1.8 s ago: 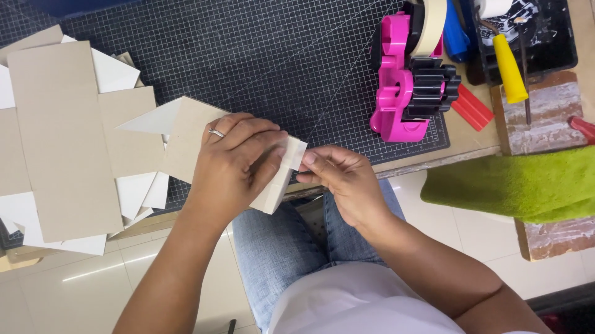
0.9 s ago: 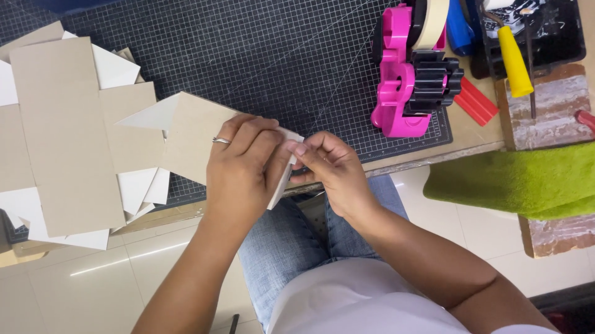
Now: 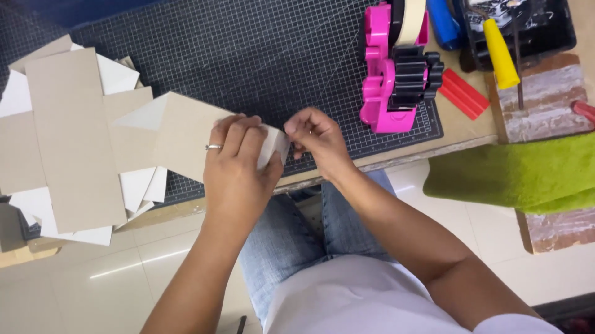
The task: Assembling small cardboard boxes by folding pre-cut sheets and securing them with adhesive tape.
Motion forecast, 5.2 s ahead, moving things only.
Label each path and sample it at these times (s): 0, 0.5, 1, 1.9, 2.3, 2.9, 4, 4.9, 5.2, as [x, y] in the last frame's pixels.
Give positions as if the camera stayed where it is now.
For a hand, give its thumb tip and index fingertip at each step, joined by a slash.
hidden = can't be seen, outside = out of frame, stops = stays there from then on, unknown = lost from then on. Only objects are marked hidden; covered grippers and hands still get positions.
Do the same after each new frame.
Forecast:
folded beige cardboard box: [205, 141] [223, 145] [215, 142] [211, 139] [211, 143] [218, 136] [225, 126] [239, 115] [252, 112]
red plastic scraper: [464, 94] [464, 94] [456, 94] [251, 148] [277, 135] [262, 130] [304, 106] [307, 103] hidden
left hand: [275, 149]/[266, 132] [206, 202]/[169, 187] [233, 165]/[241, 147] [223, 157]/[253, 143] [191, 161]/[233, 133] [209, 157]/[251, 129] [193, 156]/[230, 117] [280, 138]/[288, 113] [281, 135]/[284, 118]
right hand: [286, 127]/[288, 125] [455, 99]/[458, 94] [445, 103]/[470, 88] [271, 157]/[244, 136] [277, 139]/[284, 116] [260, 139]/[267, 109] [303, 113]/[313, 60] [302, 111]/[300, 92] [301, 116]/[299, 98]

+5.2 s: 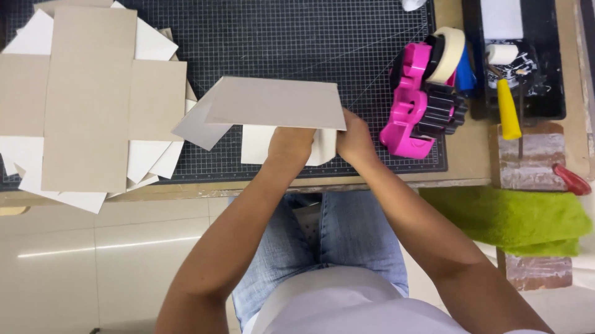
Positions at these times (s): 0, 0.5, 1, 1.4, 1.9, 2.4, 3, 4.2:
folded beige cardboard box: [274, 111] [290, 110] [298, 111] [293, 110] [293, 122] [285, 117] [273, 107] [284, 99]
red plastic scraper: hidden hidden hidden hidden hidden hidden [327, 175] [466, 167]
left hand: [300, 139]/[305, 124] [281, 143]/[286, 128] [266, 165]/[271, 151] [268, 170]/[273, 155] [269, 176]/[274, 162] [306, 140]/[311, 124] [313, 147]/[317, 124] [253, 75]/[273, 40]
right hand: [326, 124]/[326, 108] [328, 127]/[328, 113] [332, 123]/[332, 111] [323, 129]/[322, 118] [333, 131]/[331, 122] [335, 131]/[332, 123] [326, 159]/[329, 149] [349, 194]/[377, 153]

